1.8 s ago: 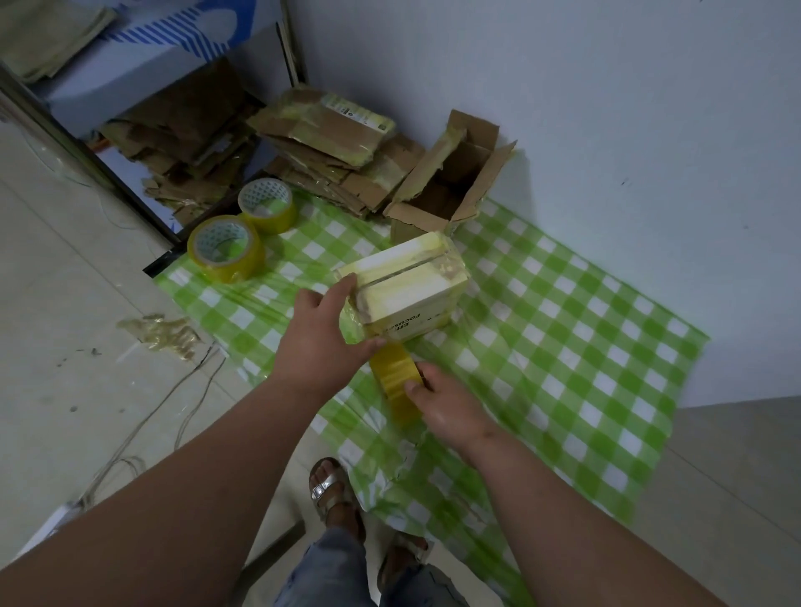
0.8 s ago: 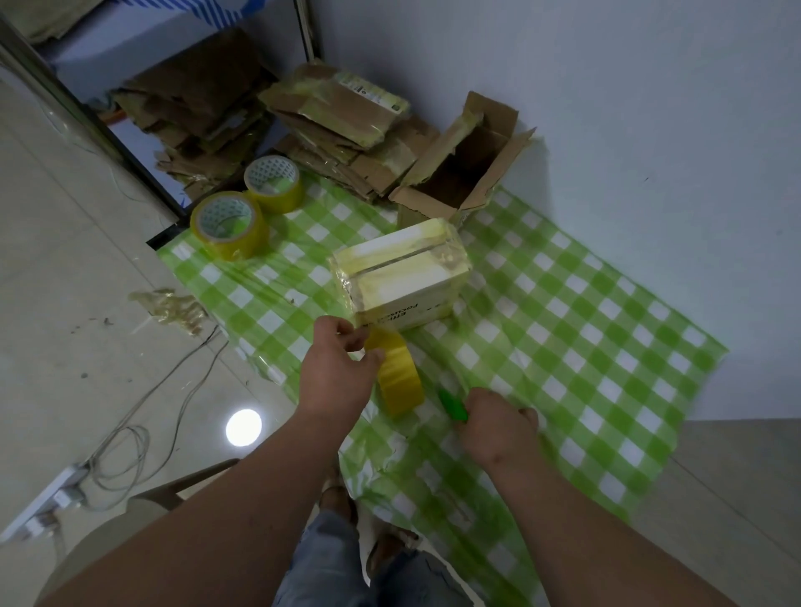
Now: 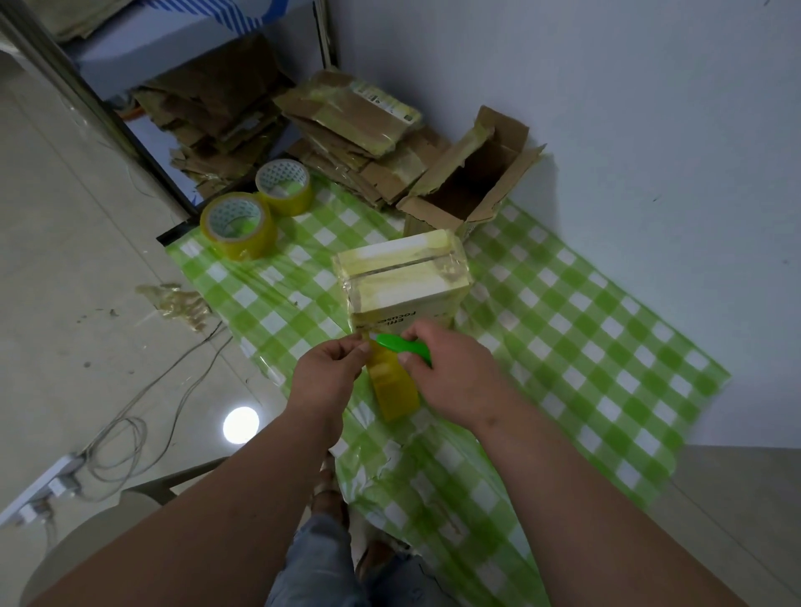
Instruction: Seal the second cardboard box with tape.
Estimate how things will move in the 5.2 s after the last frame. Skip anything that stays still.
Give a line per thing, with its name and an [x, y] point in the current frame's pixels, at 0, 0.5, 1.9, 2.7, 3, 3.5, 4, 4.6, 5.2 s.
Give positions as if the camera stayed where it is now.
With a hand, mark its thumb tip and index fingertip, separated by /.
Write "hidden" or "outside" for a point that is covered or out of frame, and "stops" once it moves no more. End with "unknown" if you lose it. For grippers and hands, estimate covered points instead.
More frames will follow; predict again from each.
yellow tape roll: [392, 382] [390, 385] [392, 387] [392, 381] [395, 393] [406, 403] [412, 369] [449, 344] [428, 394]
green utility knife: [403, 345] [388, 341] [386, 344] [428, 333] [450, 368] hidden hidden [464, 407] [464, 407]
left hand: [367, 346]/[370, 348] [368, 346]/[369, 353] [373, 353]/[378, 351] [371, 363]/[367, 369] [374, 363]/[373, 366] [387, 366]/[386, 370] [356, 313]/[327, 271] [371, 287]/[372, 238] [321, 264]/[335, 227]
right hand: [398, 347]/[401, 337] [384, 339]/[395, 338] [375, 339]/[380, 338] [424, 327]/[431, 333] [455, 373]/[454, 358] [398, 361]/[399, 360] [424, 352]/[426, 357] [454, 314]/[460, 327] [437, 332]/[442, 343]

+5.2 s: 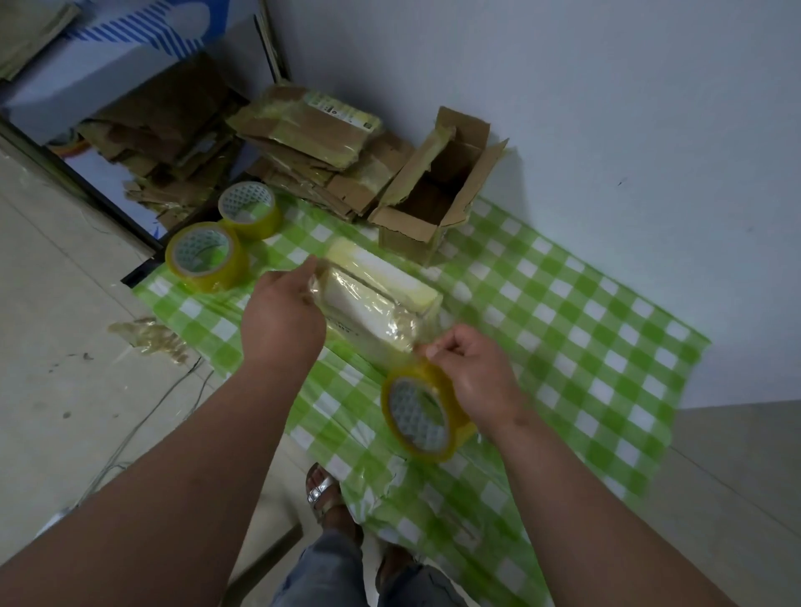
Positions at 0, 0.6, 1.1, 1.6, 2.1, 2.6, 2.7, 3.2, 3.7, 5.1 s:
white and yellow cardboard box: [376, 302] [376, 298] [394, 300] [392, 304] [392, 304] [392, 304] [392, 304] [392, 304] [392, 304] [388, 297]
yellow tape roll: [425, 409] [437, 392] [437, 407] [436, 430] [431, 423] [421, 401] [436, 391] [487, 383] [473, 371] [436, 357]
left hand: [299, 290]/[308, 250] [353, 296]/[337, 258] [388, 326]/[368, 273] [419, 344]/[405, 331] [401, 349]/[390, 369] [338, 322]/[339, 343] [324, 310]/[327, 330] [306, 293]/[306, 311] [310, 297]/[309, 314] [334, 334]/[345, 323]
right hand: [427, 344]/[433, 356] [428, 340]/[433, 347] [432, 361]/[434, 368] [423, 375]/[427, 385] [410, 393]/[409, 348] [442, 400]/[439, 404] [444, 378]/[451, 390] [466, 348]/[488, 373] [460, 330]/[471, 352] [407, 359]/[415, 342]

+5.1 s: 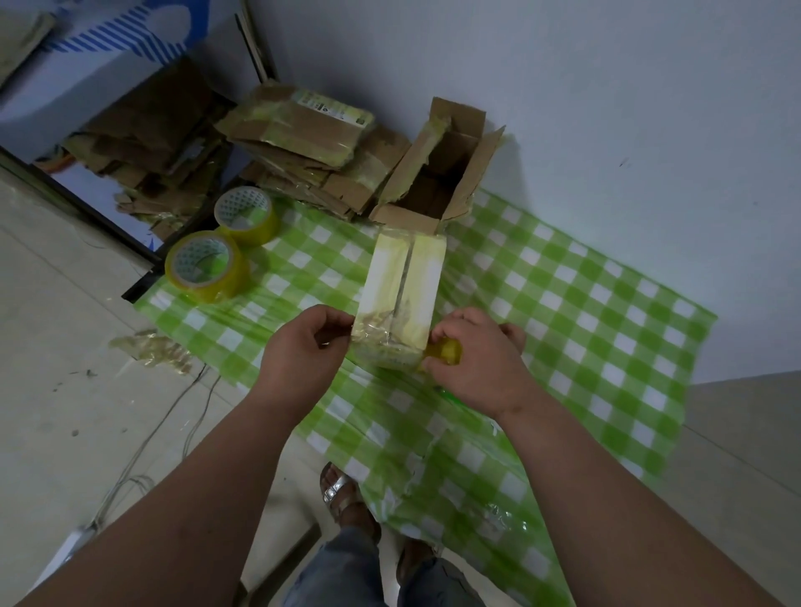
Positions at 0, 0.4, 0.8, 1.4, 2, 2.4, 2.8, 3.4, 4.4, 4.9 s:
white and yellow cardboard box: [399, 298] [399, 298] [401, 299] [399, 294] [400, 292] [402, 291] [404, 291] [402, 288] [414, 293] [421, 295]
yellow tape roll: [448, 353] [439, 355] [444, 355] [438, 351] [432, 348] [433, 345] [435, 342] hidden [412, 376] [400, 390]
left hand: [344, 337]/[355, 325] [360, 343]/[350, 334] [346, 341]/[355, 339] [372, 340]/[346, 329] [368, 334]/[358, 319] [367, 336]/[378, 297] [363, 329]/[376, 293] [370, 331]/[386, 293] [391, 333]/[374, 273] [391, 338]/[356, 276]
right hand: [419, 357]/[426, 339] [406, 354]/[431, 356] [404, 353]/[434, 359] [393, 346]/[430, 357] [390, 344]/[427, 353] [401, 341]/[429, 349] [410, 342]/[427, 335] [429, 342]/[412, 322] [408, 376]/[398, 342] [403, 394]/[409, 366]

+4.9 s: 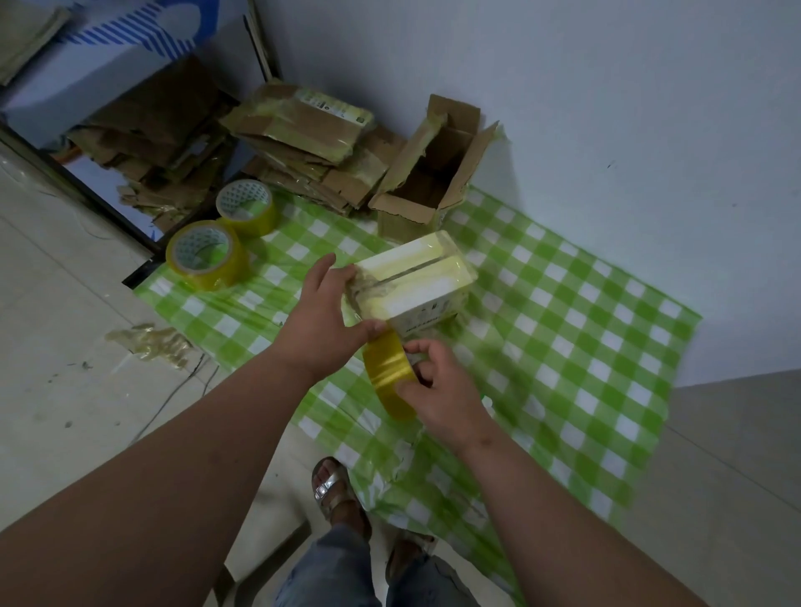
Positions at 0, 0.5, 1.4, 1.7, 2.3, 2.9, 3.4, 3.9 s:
yellow tape roll: [390, 374] [397, 399] [406, 377] [408, 379] [406, 380] [407, 384] stops
green utility knife: hidden [478, 399] [454, 384] [452, 388] [461, 347] [413, 344] [392, 340] [398, 341]
left hand: [383, 324]/[351, 265] [378, 318]/[348, 256] [384, 357]/[339, 312] [393, 354]/[378, 351] [382, 353]/[384, 355] [385, 351]/[388, 355] stops
right hand: [393, 378]/[400, 351] [401, 382]/[400, 389] [459, 387]/[459, 369] [470, 389]/[461, 381] [458, 355]/[466, 351] [413, 345]/[418, 344] [398, 340]/[403, 341] [397, 345]/[399, 345]

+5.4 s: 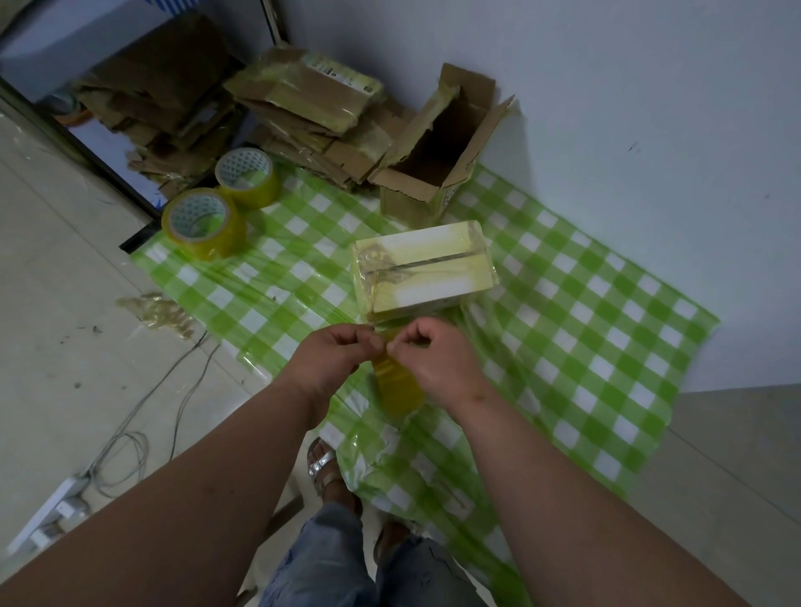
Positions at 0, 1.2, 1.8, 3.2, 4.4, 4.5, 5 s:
yellow tape roll: [399, 379] [393, 368] [389, 358] [403, 378] [398, 390] stops
left hand: [383, 346]/[381, 342] [375, 315]/[398, 275] [374, 304]/[393, 267] [401, 359]/[404, 340] [381, 356]/[381, 365] [376, 357]/[377, 364] [367, 299]/[334, 261]
right hand: [383, 343]/[395, 349] [399, 336]/[401, 349] [399, 328]/[400, 336] [410, 348]/[409, 358] [379, 382]/[395, 346] [374, 379]/[410, 314] [390, 381]/[387, 360]

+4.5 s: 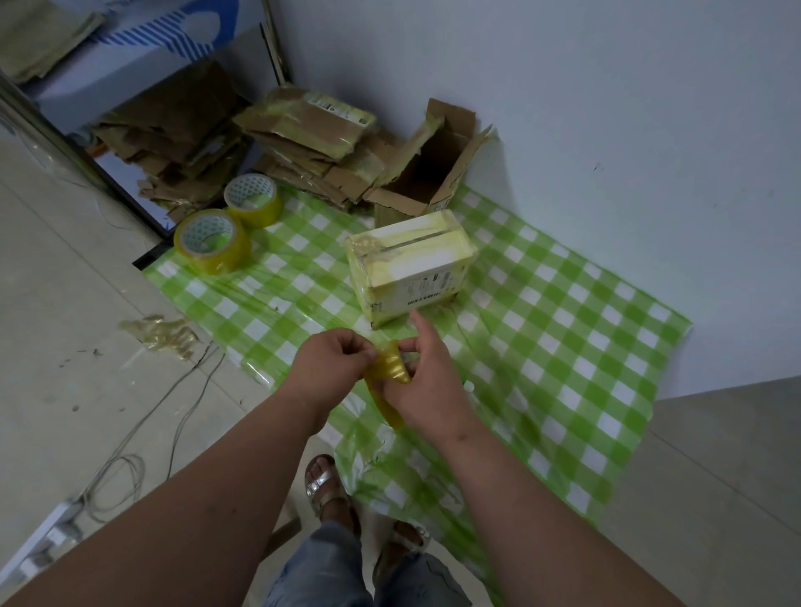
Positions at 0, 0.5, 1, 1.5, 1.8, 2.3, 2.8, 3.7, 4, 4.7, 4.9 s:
white and yellow cardboard box: [412, 267] [412, 267] [405, 261] [409, 276] [409, 277] [412, 285] [431, 277] [463, 238] [514, 267] [559, 194] [546, 171]
left hand: [372, 354]/[373, 360] [363, 301]/[333, 268] [358, 241]/[342, 238] [356, 234]/[348, 243] [350, 232]/[354, 252] [353, 242]/[373, 263] [384, 245]/[382, 247] [399, 184]/[425, 170] [442, 202]/[471, 192] [527, 217]/[535, 182] [504, 198]/[517, 160]
right hand: [370, 373]/[402, 314] [386, 377]/[383, 359] [455, 227]/[459, 225] [457, 236]/[462, 232] [461, 236]/[461, 237] [465, 252]/[463, 251] [480, 276]/[484, 257] [481, 269]/[500, 267] [532, 305]/[541, 301] [533, 228]/[581, 223] [518, 219]/[556, 196]

